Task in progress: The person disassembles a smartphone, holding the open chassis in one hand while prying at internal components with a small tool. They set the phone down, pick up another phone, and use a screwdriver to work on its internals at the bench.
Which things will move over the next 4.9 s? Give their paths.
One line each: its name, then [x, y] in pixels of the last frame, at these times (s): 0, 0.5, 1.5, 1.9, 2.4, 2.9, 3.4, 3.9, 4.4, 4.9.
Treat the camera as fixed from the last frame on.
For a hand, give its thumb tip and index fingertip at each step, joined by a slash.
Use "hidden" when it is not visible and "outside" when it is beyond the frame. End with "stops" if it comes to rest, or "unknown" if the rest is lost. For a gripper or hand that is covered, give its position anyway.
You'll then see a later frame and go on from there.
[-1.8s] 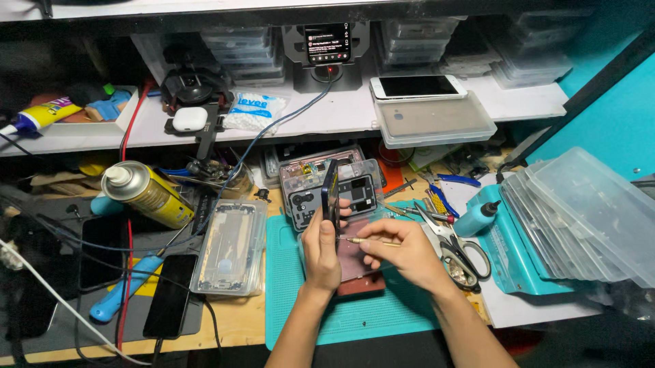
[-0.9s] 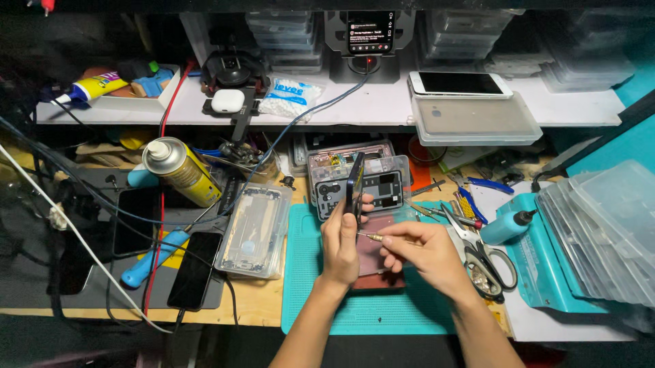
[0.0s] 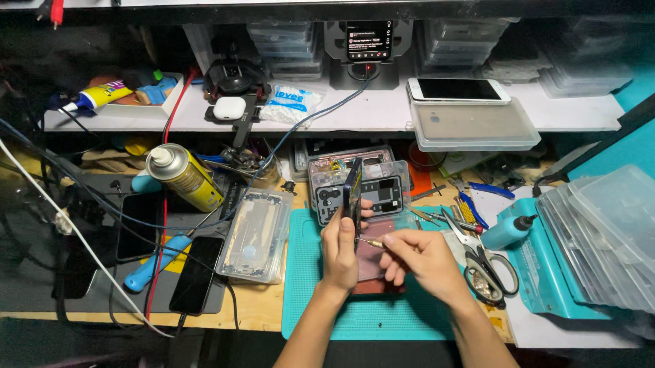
open smartphone chassis: [352, 199] [342, 207] [293, 215] [312, 215] [334, 214] [340, 215] [341, 215] [358, 204] stops
small gold screwdriver: [389, 247] [396, 251] [398, 229] [401, 224] [402, 243] [384, 259] [380, 261] [386, 261] [386, 258] [392, 257]
left hand: [345, 217]/[368, 205] [325, 212]/[361, 204] [258, 212]/[308, 190] [276, 209]/[328, 190] [304, 206]/[352, 191] [309, 205]/[360, 194] [311, 209]/[359, 195] [353, 232]/[350, 192] [353, 229]/[351, 188] [355, 220]/[356, 188]
right hand: [389, 243]/[380, 246] [387, 251]/[380, 243] [390, 233]/[386, 234] [394, 230]/[390, 234] [398, 246]/[394, 238] [376, 261]/[372, 248] [373, 261]/[369, 250] [381, 255]/[376, 265] [380, 253]/[377, 261] [384, 255]/[379, 252]

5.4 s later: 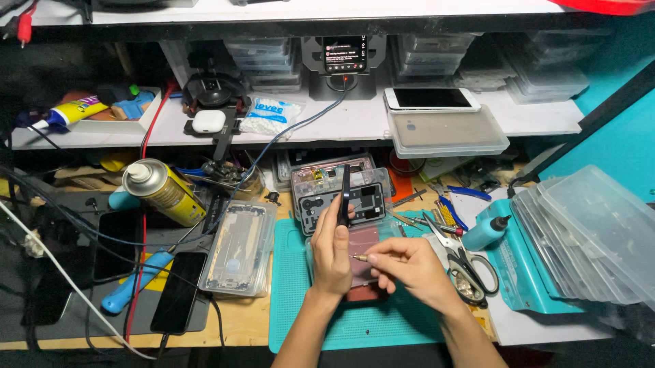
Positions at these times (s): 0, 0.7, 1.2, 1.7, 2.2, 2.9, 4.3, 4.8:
open smartphone chassis: [344, 205] [337, 204] [337, 203] [334, 204] [324, 215] [285, 223] [313, 220] [314, 218]
small gold screwdriver: [381, 261] [376, 258] [378, 259] [376, 259] [377, 262] [395, 257] [373, 265] [369, 267]
left hand: [341, 226]/[341, 196] [334, 221]/[334, 195] [334, 221]/[336, 196] [332, 222]/[334, 198] [311, 222]/[343, 212] [248, 221]/[298, 195] [282, 217]/[325, 196] [287, 219]/[327, 196]
right hand: [372, 256]/[367, 261] [369, 256]/[363, 255] [371, 251]/[365, 263] [369, 258]/[363, 258] [369, 264]/[360, 261] [393, 253]/[381, 238] [365, 271]/[359, 263] [361, 272]/[356, 265]

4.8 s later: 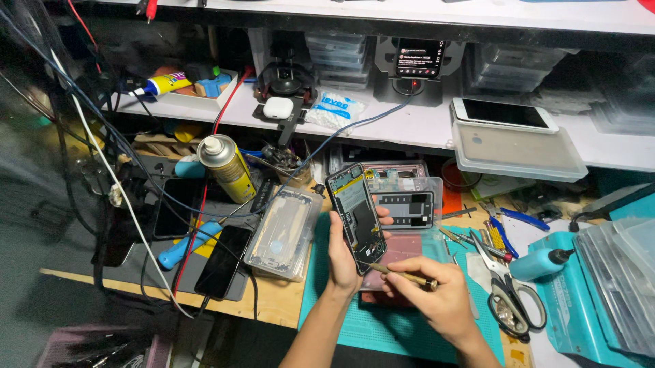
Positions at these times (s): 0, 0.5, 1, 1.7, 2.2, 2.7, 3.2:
open smartphone chassis: [356, 217] [371, 212] [386, 210] [383, 209] [385, 205] stops
left hand: [330, 212]/[372, 197] [364, 235]/[373, 201] [379, 231]/[384, 194] [377, 230]/[382, 195] [379, 224]/[386, 198] [377, 221]/[390, 199] [371, 219]/[391, 205]
right hand: [394, 278]/[390, 270] [394, 272]/[388, 273] [399, 272]/[394, 272] [399, 275]/[396, 273] [404, 268]/[399, 272] [404, 268]/[398, 267] [403, 263]/[394, 270]

